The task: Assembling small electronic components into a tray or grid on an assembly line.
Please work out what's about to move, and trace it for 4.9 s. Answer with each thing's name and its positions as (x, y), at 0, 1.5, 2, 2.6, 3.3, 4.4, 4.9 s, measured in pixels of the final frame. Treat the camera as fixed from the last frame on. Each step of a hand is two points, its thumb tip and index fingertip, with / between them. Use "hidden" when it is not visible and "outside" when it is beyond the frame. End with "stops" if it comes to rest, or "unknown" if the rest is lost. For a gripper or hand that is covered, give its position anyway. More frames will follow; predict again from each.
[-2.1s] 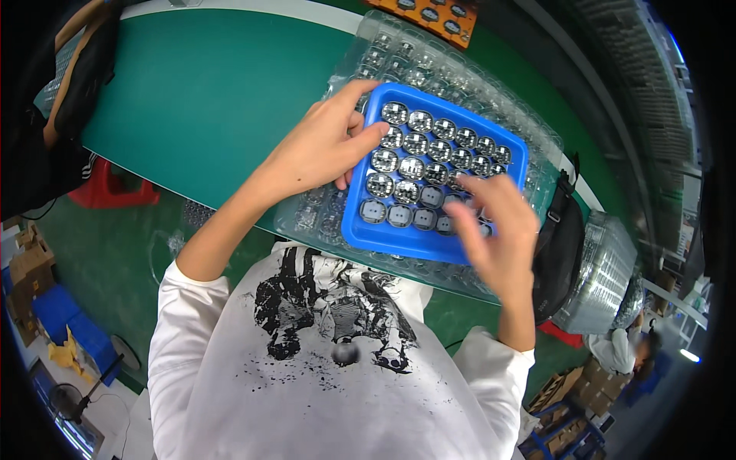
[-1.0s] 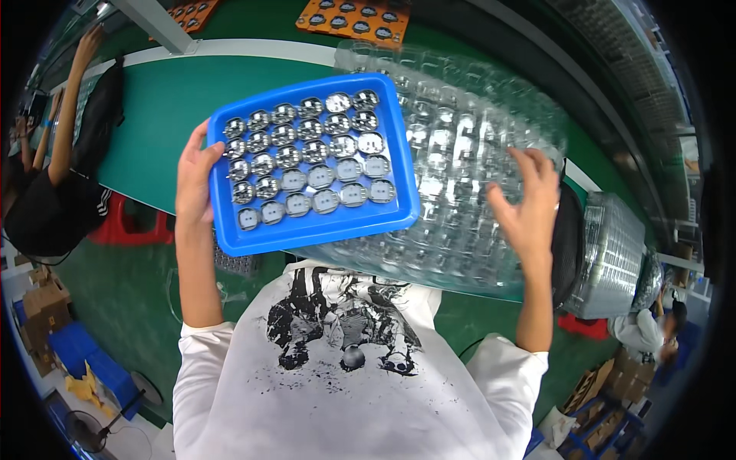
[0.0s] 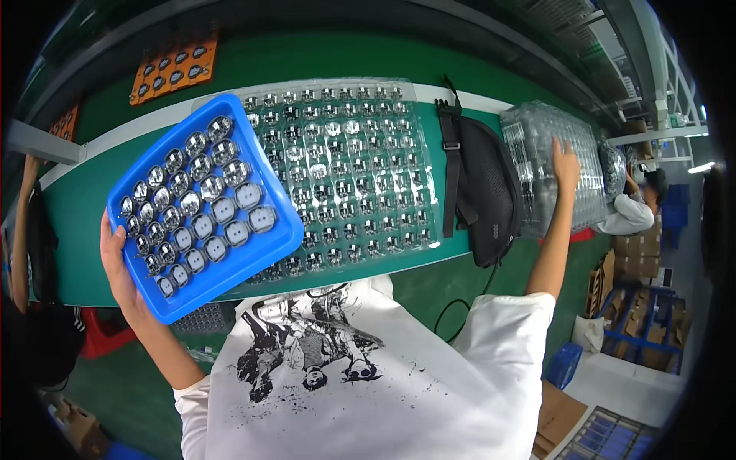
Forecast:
blue plastic tray of round housings: (200, 207) (216, 182) (238, 170) (233, 166) (266, 147) stops
empty clear plastic blister tray: (558, 167) (544, 177) (535, 176) (566, 188) (545, 159) stops
small round circuit board: hidden hidden hidden hidden (388, 196) (336, 163) (337, 164)
left hand: (122, 225)/(120, 198) (130, 217)/(129, 197) (144, 194)/(138, 174) (142, 205)/(137, 188) (202, 116)/(203, 97) (209, 127)/(207, 111) (209, 128)/(209, 111)
right hand: (553, 139)/(568, 141) (593, 140)/(598, 148) (569, 114)/(574, 121) (586, 170)/(590, 163) (404, 197)/(399, 188) (361, 170)/(352, 163) (364, 172)/(354, 164)

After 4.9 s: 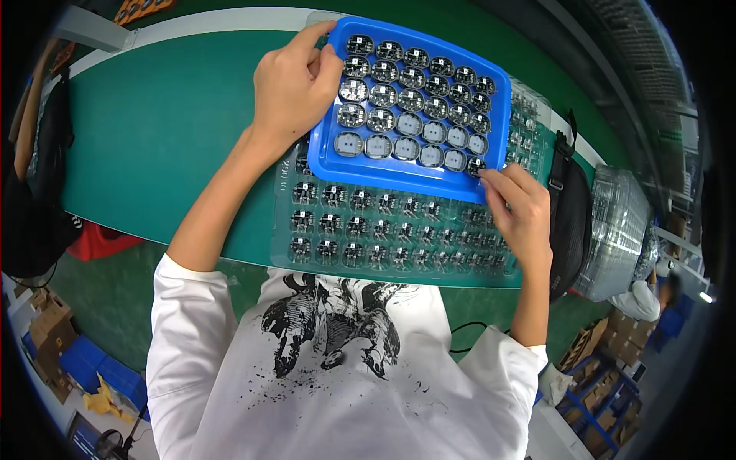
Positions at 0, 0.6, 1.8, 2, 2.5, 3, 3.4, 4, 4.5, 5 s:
small round circuit board: hidden hidden (488, 193) (458, 159) stops
small round circuit board: (300, 247) (300, 247) (300, 247) (300, 247) (302, 234) (351, 142) (349, 141) stops
small round circuit board: hidden hidden hidden hidden hidden hidden hidden (494, 168) (477, 142) (475, 144)
small round circuit board: (327, 251) (327, 251) (327, 251) (327, 251) (327, 251) (327, 251) (327, 251) (324, 248) (333, 227) (379, 146)
left hand: (332, 52)/(334, 32) (328, 49)/(334, 27) (279, 177)/(282, 163) (295, 280)/(295, 261) (298, 251)/(294, 243) (334, 157)/(341, 147) (321, 155)/(331, 147) (315, 278)/(309, 272) (329, 251)/(328, 247) (371, 158)/(367, 157)
right hand: (490, 183)/(486, 172) (487, 180)/(484, 172) (486, 214)/(492, 203) (474, 177)/(475, 167) (466, 170)/(468, 162) (462, 172)/(465, 166) (456, 200)/(468, 186) (497, 193)/(497, 185) (488, 151)/(488, 146) (482, 153)/(482, 146)

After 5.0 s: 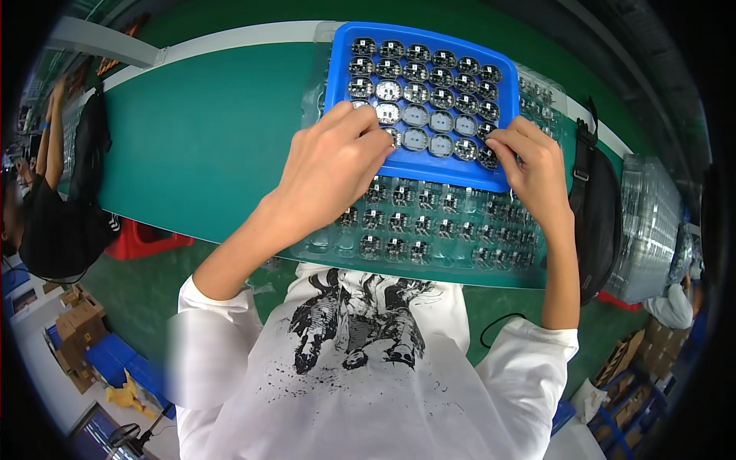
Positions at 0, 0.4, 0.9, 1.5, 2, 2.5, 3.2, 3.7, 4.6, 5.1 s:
small round circuit board: (419, 251) (419, 251) (426, 253) (465, 124) stops
small round circuit board: (369, 246) (369, 246) (374, 235) (382, 221) (417, 141) (417, 143) (415, 144) (423, 142) (415, 140) (415, 140)
small round circuit board: hidden hidden hidden hidden hidden hidden hidden hidden (464, 147) (439, 140)
small round circuit board: (394, 248) (394, 248) (394, 248) (394, 248) (394, 248) (394, 248) (394, 248) (394, 248) (405, 140) (418, 113)
left hand: (382, 151)/(378, 150) (370, 147)/(372, 147) (371, 221)/(362, 210) (361, 241)/(366, 235) (396, 147)/(400, 144) (396, 154)/(399, 152) (395, 152)/(398, 150) (419, 149)/(422, 138) (392, 180)/(391, 175) (405, 117)/(407, 111)
right hand: (497, 144)/(496, 136) (501, 152)/(504, 146) (433, 266)/(433, 257) (479, 131)/(480, 126) (475, 134)/(476, 128) (474, 133)/(475, 127) (473, 133)/(474, 126) (513, 156)/(517, 146) (483, 158)/(485, 150) (451, 153)/(453, 146)

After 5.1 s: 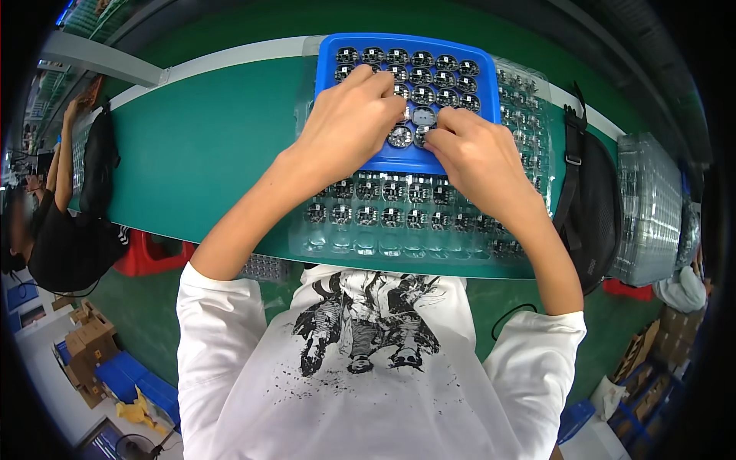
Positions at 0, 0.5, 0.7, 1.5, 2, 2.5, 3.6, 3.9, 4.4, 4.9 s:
small round circuit board: hidden hidden hidden hidden hidden hidden hidden hidden (506, 232) (431, 119)
left hand: (390, 118)/(392, 112) (381, 123)/(386, 122) (382, 122)/(389, 120) (380, 129)/(390, 118) (388, 123)/(390, 119) (392, 122)/(391, 116) (388, 122)/(395, 116) (399, 116)/(392, 103) (275, 36)/(280, 34) (274, 39)/(278, 35)
right hand: (437, 148)/(438, 140) (437, 148)/(439, 142) (436, 148)/(439, 141) (439, 151)/(441, 144) (442, 145)/(442, 138) (440, 144)/(440, 137) (428, 135)/(421, 118) (526, 234)/(526, 220) (517, 243)/(518, 237) (451, 127)/(448, 119)

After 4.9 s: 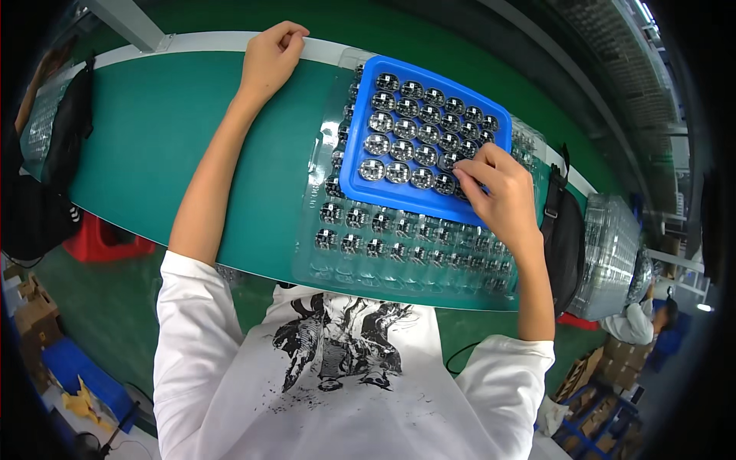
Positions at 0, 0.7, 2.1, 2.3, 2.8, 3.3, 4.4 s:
right hand: (463, 173)/(463, 166) (455, 172)/(453, 164) (499, 151)/(499, 143) (511, 187)/(514, 179) (485, 205)/(487, 196) (496, 165)/(496, 172) (481, 117)/(480, 112)

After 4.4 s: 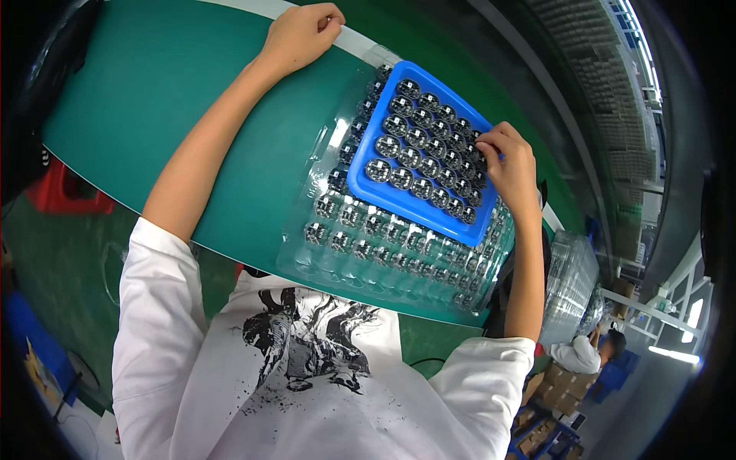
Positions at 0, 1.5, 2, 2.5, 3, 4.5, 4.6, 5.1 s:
blue plastic tray of round housings: (428, 152) (464, 37) (438, 31) outside stops
left hand: (333, 23)/(334, 22) (340, 30)/(342, 28) (337, 33)/(339, 32) (354, 8)/(354, 11) (335, 58)/(347, 51) (355, 39)/(357, 46) (353, 32)/(356, 39) (366, 19)/(371, 26)
right hand: (483, 144)/(484, 140) (508, 81)/(507, 90) (487, 68)/(483, 78) (539, 158)/(541, 151) (545, 147)/(549, 136) (513, 201)/(519, 189) (514, 199)/(520, 186) (524, 184)/(524, 175)

